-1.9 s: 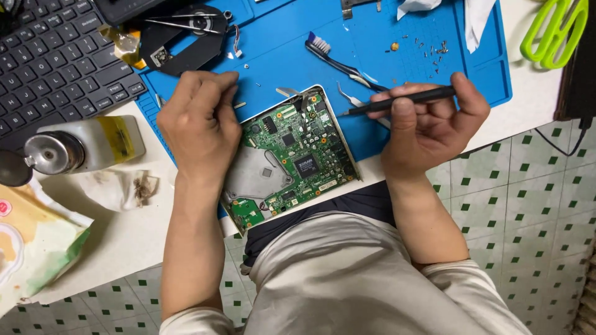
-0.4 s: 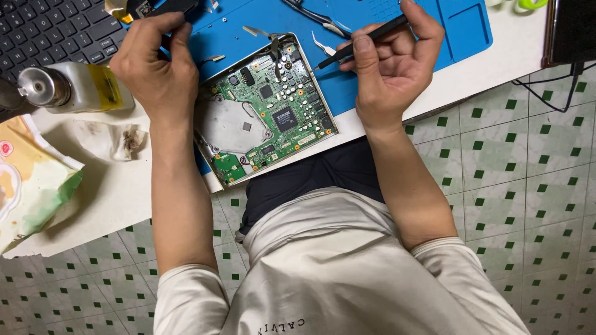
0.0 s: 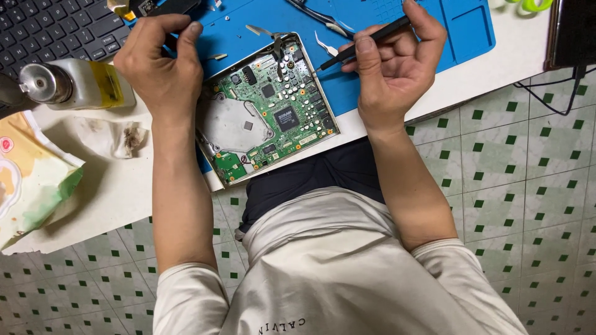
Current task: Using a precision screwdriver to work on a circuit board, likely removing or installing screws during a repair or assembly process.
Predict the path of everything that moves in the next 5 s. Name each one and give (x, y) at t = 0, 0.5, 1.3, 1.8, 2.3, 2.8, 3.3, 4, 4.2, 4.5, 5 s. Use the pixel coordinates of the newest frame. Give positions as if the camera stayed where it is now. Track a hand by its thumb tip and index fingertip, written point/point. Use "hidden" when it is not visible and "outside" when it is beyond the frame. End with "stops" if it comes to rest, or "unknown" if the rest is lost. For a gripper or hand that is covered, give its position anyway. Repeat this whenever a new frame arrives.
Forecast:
black precision screwdriver: (365, 43) (361, 46) (360, 46) (352, 43) (353, 43) (353, 43) (353, 41) (352, 46) (353, 44) (368, 49) (331, 134)
left hand: (191, 21)/(188, 25) (197, 23)/(184, 42) (170, 21)/(168, 37) (168, 26)/(170, 22) (201, 38)/(211, 30) (208, 41)/(219, 27) (220, 46)/(226, 45) (216, 45)/(232, 43) (216, 41)/(228, 35) (237, 68)/(240, 76) (261, 120)/(270, 128)
right hand: (365, 38)/(408, 9) (361, 43)/(403, 14) (360, 42)/(400, 12) (354, 38)/(390, 8) (355, 40)/(390, 11) (352, 41)/(388, 10) (351, 40)/(388, 8) (354, 43)/(395, 10) (352, 42)/(392, 8) (366, 52)/(419, 19) (334, 139)/(396, 120)

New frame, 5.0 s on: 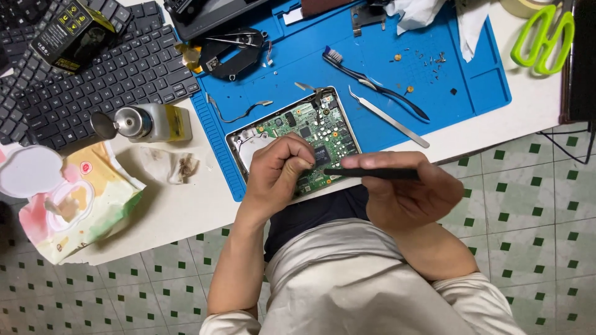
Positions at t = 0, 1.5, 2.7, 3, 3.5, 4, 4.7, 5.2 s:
black precision screwdriver: (372, 173) (375, 168) (377, 147) (371, 162) (370, 170) (373, 173) (372, 168) (371, 161)
tiny screw: hidden (325, 173) (327, 166) (324, 162) (323, 162) (324, 166) (325, 165) (326, 160)
left hand: (308, 157)/(313, 164) (318, 166)/(320, 171) (319, 162)/(325, 168) (317, 153)/(325, 161) (315, 152)/(322, 162) (315, 158)/(322, 164) (317, 156)/(322, 161) (316, 152)/(324, 158)
right hand: (373, 177)/(431, 166) (372, 171)/(426, 155) (382, 154)/(424, 127) (381, 166)/(363, 158) (373, 182)/(377, 168) (369, 183)/(391, 174) (372, 180)/(399, 169) (370, 168)/(382, 159)

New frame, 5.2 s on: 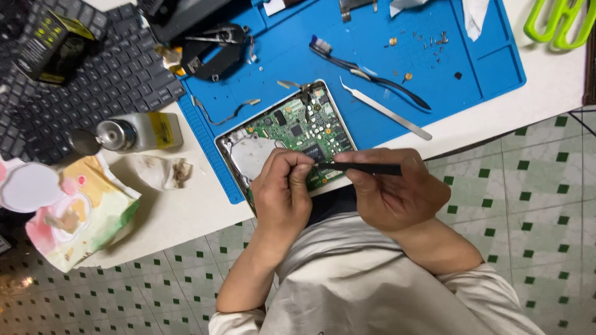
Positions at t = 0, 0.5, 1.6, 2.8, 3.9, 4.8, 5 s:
black precision screwdriver: (359, 167) (368, 160) (393, 141) (372, 173) (354, 155) (346, 149) (347, 150)
green circuit board in open casing: (287, 146) (287, 146) (287, 146) (285, 146) (279, 129) stops
left hand: (303, 158)/(311, 163) (313, 154)/(319, 158) (319, 185)/(317, 172) (327, 187)/(332, 176) (319, 172)/(327, 160) stops
right hand: (358, 174)/(371, 166) (361, 160)/(394, 143) (390, 140)/(437, 128) (370, 172)/(390, 172) (349, 151)/(355, 157) (343, 151)/(346, 149) (344, 152)/(349, 144)

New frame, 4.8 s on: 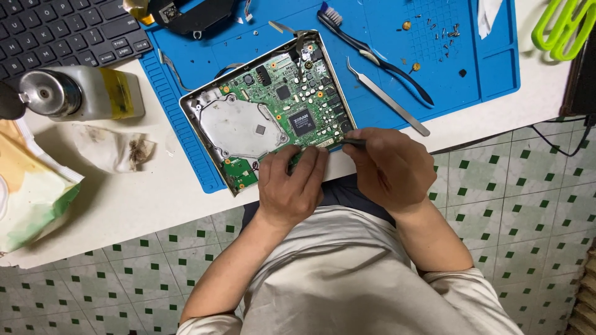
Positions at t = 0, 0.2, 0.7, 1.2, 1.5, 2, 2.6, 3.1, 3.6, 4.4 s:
right hand: (350, 143)/(363, 143) (351, 145)/(366, 138) (347, 153)/(363, 144) (351, 143)/(383, 127) (357, 145)/(386, 117) (355, 148)/(388, 132) (353, 151)/(374, 142) (352, 149)/(374, 134) (355, 150)/(383, 135) (352, 148)/(376, 134)

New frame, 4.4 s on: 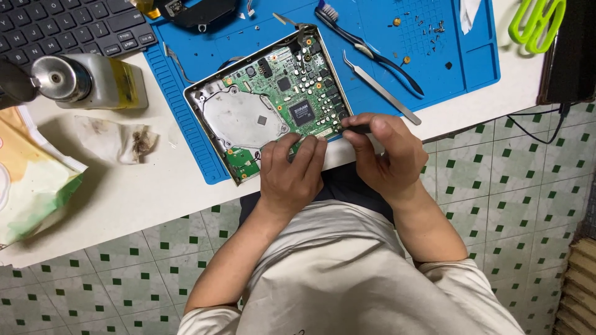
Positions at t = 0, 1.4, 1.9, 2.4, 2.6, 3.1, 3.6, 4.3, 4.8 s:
black precision screwdriver: (359, 128) (335, 129) (344, 128) (360, 130) (357, 126) (361, 124) (358, 130) (359, 127) (354, 126)
right hand: (351, 132)/(375, 114) (334, 132)/(333, 125) (344, 131)/(355, 117) (354, 134)/(379, 118) (345, 132)/(371, 112) stops

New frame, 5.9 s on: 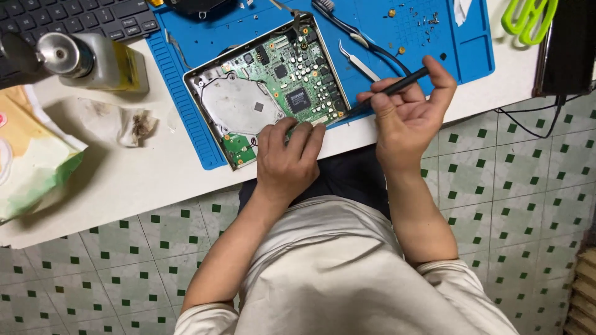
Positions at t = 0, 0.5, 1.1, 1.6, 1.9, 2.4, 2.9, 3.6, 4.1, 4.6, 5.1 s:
black precision screwdriver: (386, 93) (408, 111) (376, 104) (368, 102) (353, 108) (352, 107) (350, 105) (349, 109) (356, 107) (352, 109) (357, 108)
left hand: (311, 133)/(321, 125) (308, 138)/(329, 125) (314, 139)/(326, 131) (310, 134)/(324, 129) (310, 133)/(322, 127) (312, 132)/(323, 125) (310, 132)/(321, 125) (314, 132)/(321, 126) (312, 130)/(319, 116) (332, 120)/(327, 116) (327, 114)/(325, 118)
right hand: (375, 94)/(423, 64) (398, 109)/(448, 84) (355, 111)/(398, 86) (351, 108)/(390, 84) (338, 113)/(362, 91) (336, 117)/(359, 96) (338, 114)/(363, 93) (344, 117)/(364, 93) (347, 115)/(371, 94) (347, 118)/(372, 93) (353, 117)/(384, 87)

